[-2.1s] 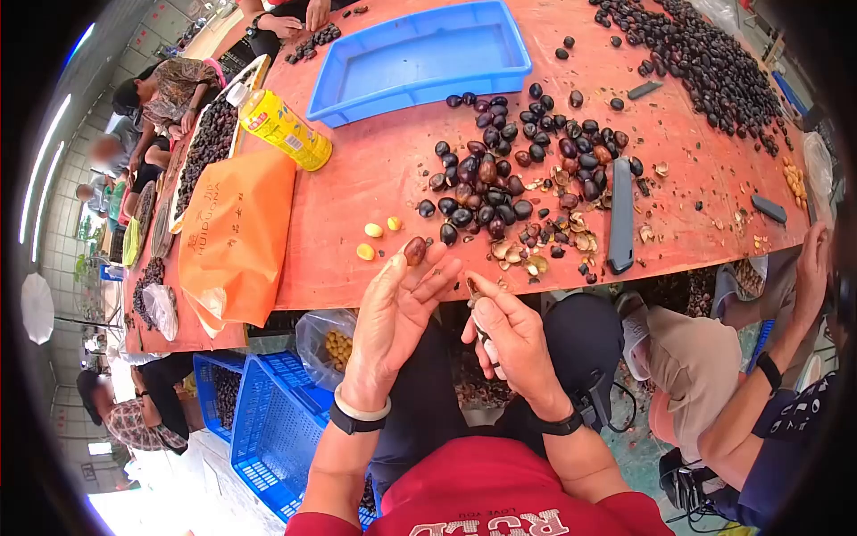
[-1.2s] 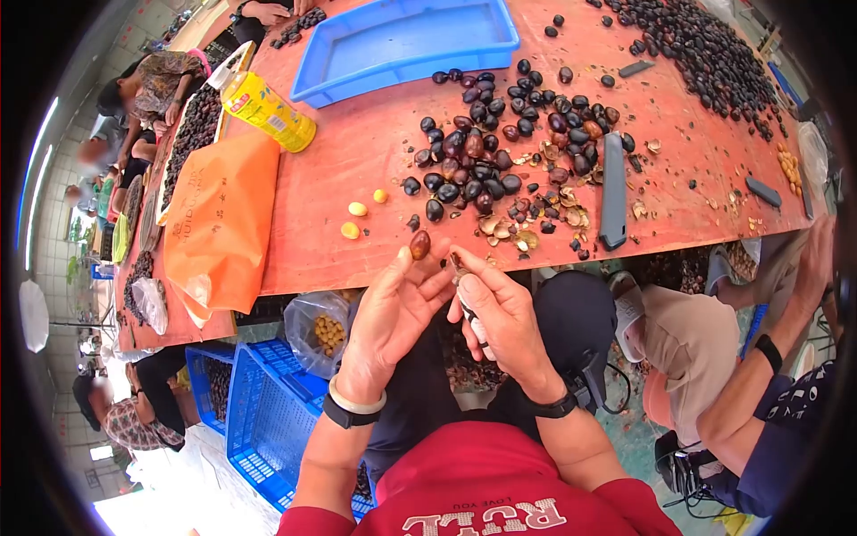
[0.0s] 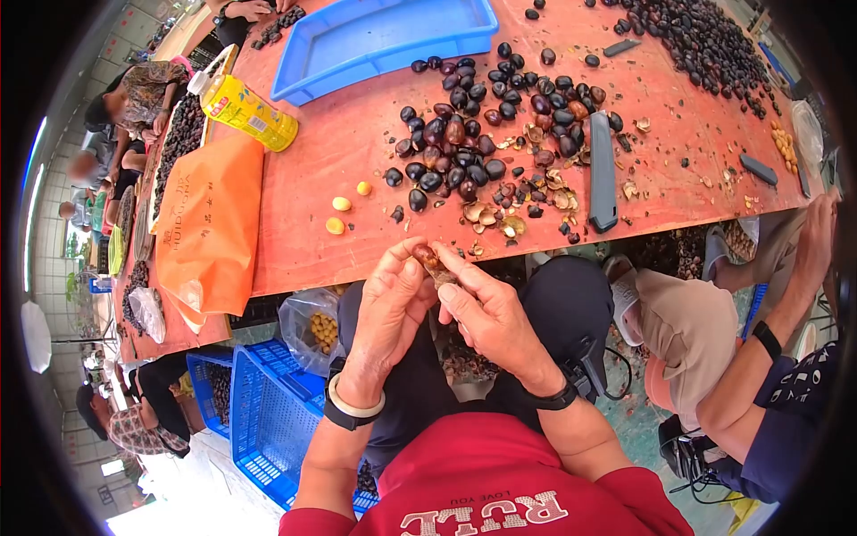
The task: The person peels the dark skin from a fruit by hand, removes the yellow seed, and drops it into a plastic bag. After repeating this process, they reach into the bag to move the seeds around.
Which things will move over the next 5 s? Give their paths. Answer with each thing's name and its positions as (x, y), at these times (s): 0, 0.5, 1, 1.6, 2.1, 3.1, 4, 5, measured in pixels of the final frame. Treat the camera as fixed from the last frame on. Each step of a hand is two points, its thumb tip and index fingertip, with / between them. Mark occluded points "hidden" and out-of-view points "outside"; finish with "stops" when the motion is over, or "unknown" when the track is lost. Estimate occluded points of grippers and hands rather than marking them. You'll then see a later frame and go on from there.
reddish-brown fruit with yellow seed: (424, 255) (425, 260) (422, 260) (425, 262) (420, 261) (418, 282) (405, 241) (410, 250)
small white-handled knife: (449, 295) (461, 319) (467, 323) (456, 307) (459, 317) (467, 337) (449, 300) (442, 304)
left hand: (410, 263)/(421, 241) (419, 268)/(427, 247) (412, 268)/(419, 245) (421, 269)/(429, 248) (419, 268)/(424, 246) (402, 286)/(429, 258) (392, 253)/(410, 237) (415, 261)/(419, 241)
right hand: (449, 292)/(440, 247) (451, 288)/(442, 252) (455, 285)/(440, 251) (454, 296)/(442, 258) (446, 291)/(437, 256) (458, 296)/(437, 265) (435, 283)/(424, 237) (434, 279)/(414, 236)

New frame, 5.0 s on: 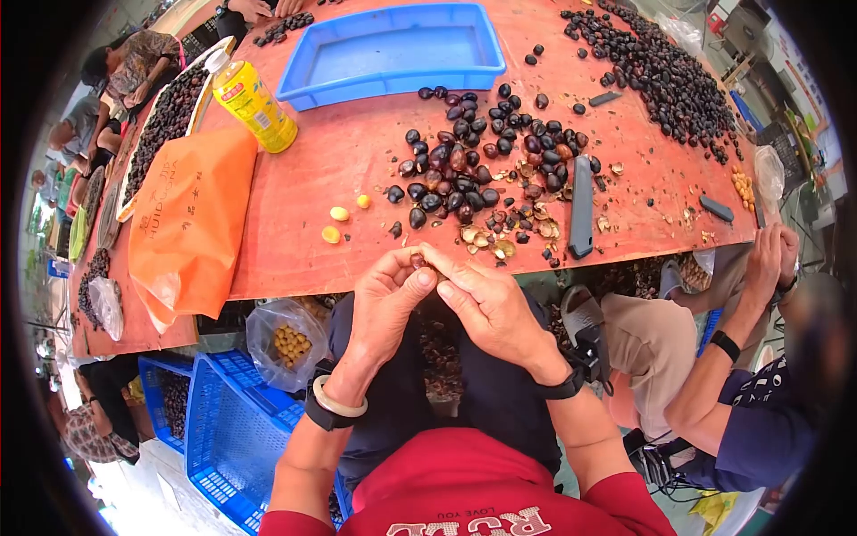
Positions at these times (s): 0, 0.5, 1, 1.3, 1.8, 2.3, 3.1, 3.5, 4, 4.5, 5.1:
reddish-brown fruit with yellow seed: (419, 261) (413, 257) (398, 247) (415, 257) (434, 266) (435, 271) (436, 276) (440, 280) (434, 274) (421, 260) (438, 270)
small white-handled knife: (451, 312) (447, 314) (474, 397) (478, 336) (467, 331) (467, 329) (476, 327) stops
left hand: (425, 272)/(426, 255) (409, 263)/(418, 241) (389, 254)/(408, 241) (409, 265)/(418, 239) (434, 281)/(435, 252) (436, 284)/(434, 256) (433, 284)/(432, 260) (437, 289)/(437, 266) (431, 286)/(428, 265) (411, 269)/(423, 244) (436, 284)/(433, 259)
right hand: (446, 288)/(431, 247) (439, 270)/(424, 240) (450, 357)/(413, 344) (474, 294)/(460, 256) (456, 293)/(448, 252) (460, 294)/(450, 259) (467, 293)/(459, 259) (461, 305)/(455, 267) (457, 289)/(440, 263) (477, 278)/(456, 253) (466, 291)/(445, 263)

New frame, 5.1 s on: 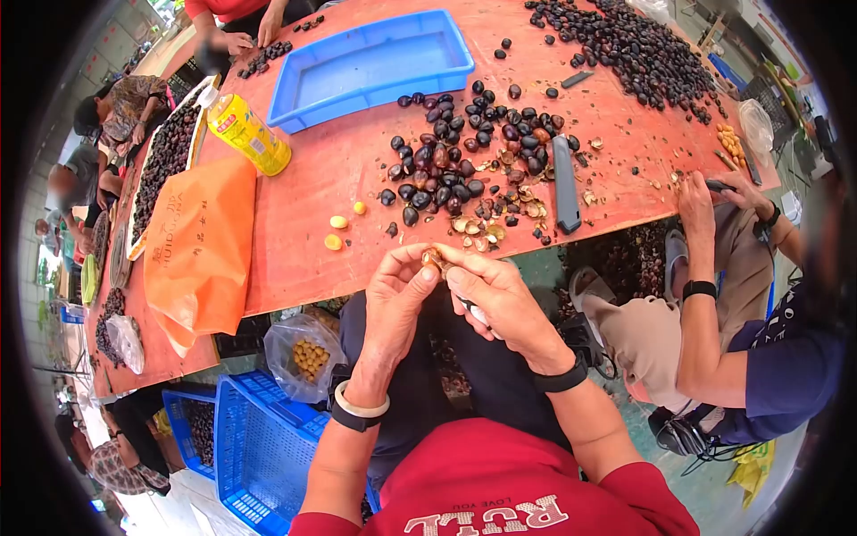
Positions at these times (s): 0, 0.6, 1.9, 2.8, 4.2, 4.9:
reddish-brown fruit with yellow seed: (431, 257) (422, 256) (413, 255) (431, 271) (425, 265) (453, 282)
small white-handled knife: (471, 308) (467, 316) (459, 294) (475, 314) (505, 294) (499, 317)
left hand: (430, 270)/(425, 249) (420, 266)/(418, 244) (408, 260)/(409, 238) (430, 279)/(428, 265) (434, 274)/(431, 252) (456, 295)/(451, 271)
right hand: (457, 271)/(437, 251) (453, 273)/(436, 248) (447, 248)/(433, 227) (455, 279)/(438, 253) (494, 251)/(479, 226) (481, 286)/(459, 269)

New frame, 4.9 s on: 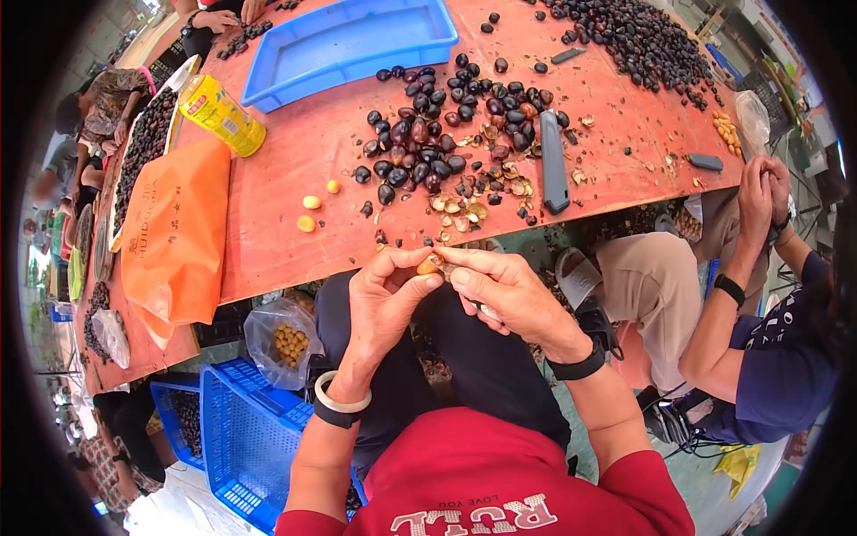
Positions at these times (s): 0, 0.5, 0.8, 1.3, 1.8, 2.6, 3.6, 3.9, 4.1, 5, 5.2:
reddish-brown fruit with yellow seed: (430, 265) (410, 250) (398, 245) (393, 240) (404, 246) (399, 242) (386, 215) (388, 216) (385, 215) (338, 192) (359, 199)
small white-handled knife: (479, 304) (456, 299) (445, 295) (446, 306) (449, 309) (438, 303) (442, 257) (431, 257) (427, 255) (441, 250) (419, 253)
left hand: (434, 280)/(428, 253) (412, 261)/(403, 241) (400, 257)/(390, 238) (391, 252)/(391, 229) (406, 260)/(399, 237) (402, 253)/(394, 235) (377, 220)/(381, 202) (384, 221)/(385, 205) (385, 221)/(381, 207) (330, 193)/(333, 181) (347, 203)/(354, 198)
right hand: (460, 270)/(437, 252) (439, 254)/(418, 238) (430, 243)/(403, 240) (433, 259)/(411, 237) (430, 265)/(411, 240) (421, 259)/(404, 233) (432, 215)/(417, 190) (412, 221)/(397, 199) (409, 225)/(393, 209) (432, 220)/(410, 206) (409, 219)/(397, 192)

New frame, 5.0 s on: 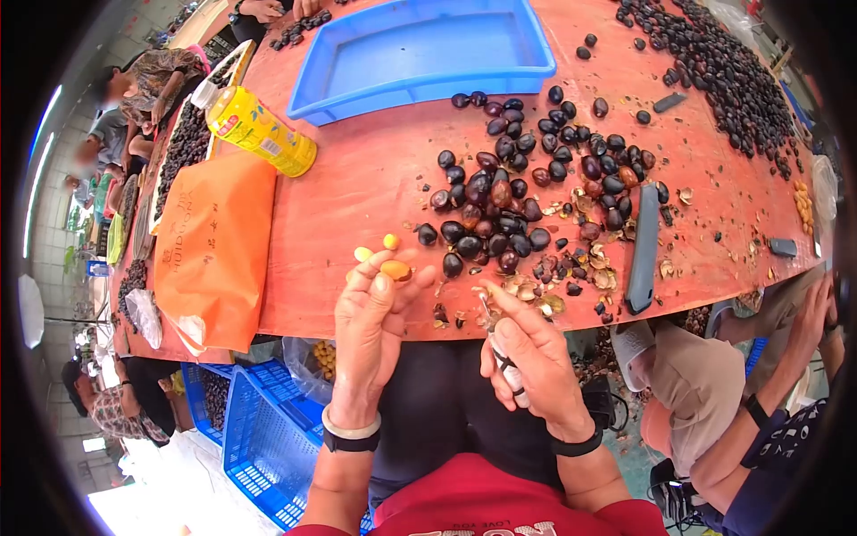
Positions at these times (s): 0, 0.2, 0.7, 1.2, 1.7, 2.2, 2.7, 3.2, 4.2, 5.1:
reddish-brown fruit with yellow seed: (395, 271) (420, 289) (440, 298) hidden hidden hidden (396, 265) stops
small white-handled knife: (505, 362) (481, 367) (464, 325) (516, 356) (520, 360) (508, 369) (492, 381) (496, 382) (492, 377) (480, 350)
dark oval fruit: (453, 264) (453, 264) (453, 264) (453, 264) (447, 264) (416, 276) (457, 296) (467, 301) (461, 306) (454, 310)
left hand: (385, 275)/(391, 251) (404, 294)/(413, 280) (427, 309)/(427, 290) (403, 281)/(403, 259) (450, 283)/(446, 253) (405, 287)/(420, 257) (441, 310)/(455, 281) (452, 319)/(461, 281) (463, 323)/(463, 293) (456, 327)/(453, 301)
right hand: (502, 329)/(479, 296) (476, 329)/(466, 280) (457, 334)/(457, 285) (519, 313)/(500, 288) (518, 317)/(504, 282) (505, 329)/(493, 289) (487, 345)/(476, 295) (489, 347)/(480, 297) (486, 344)/(479, 298) (476, 359)/(470, 306)

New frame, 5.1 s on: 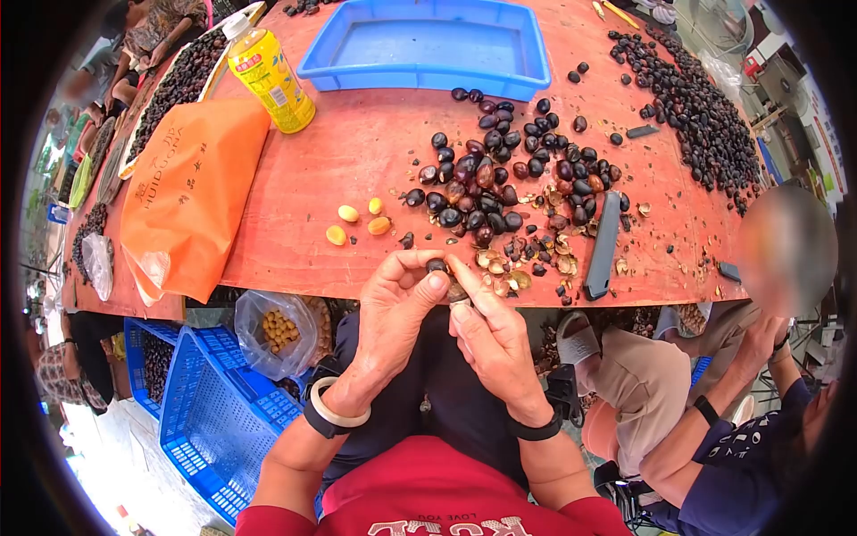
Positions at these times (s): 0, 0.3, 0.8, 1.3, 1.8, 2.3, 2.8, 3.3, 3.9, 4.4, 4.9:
small white-handled knife: (459, 307) (465, 311) (474, 319) (483, 326) (454, 343) (457, 332) (456, 329) (481, 324) (479, 341) (475, 316) (483, 348)
dark oval fruit: (438, 268) (422, 265) (415, 262) (414, 256) (425, 264) (433, 270) (422, 264) (455, 283) stops
left hand: (442, 279)/(439, 258) (427, 273)/(424, 255) (417, 268)/(423, 256) (405, 265)/(418, 240) (412, 272)/(424, 245) (426, 278)/(432, 250) (417, 269)/(423, 242) (455, 291)/(460, 273) (450, 294)/(452, 275) (456, 295)/(457, 276) (458, 297)/(459, 275)
right hand: (456, 314)/(453, 265) (448, 308)/(445, 262) (436, 305)/(435, 257) (495, 277)/(490, 243) (452, 318)/(455, 261) (456, 312)/(454, 265) (457, 286)/(450, 245) (485, 324)/(473, 275) (476, 322)/(462, 277) (479, 317)/(468, 274) (482, 319)/(466, 278)

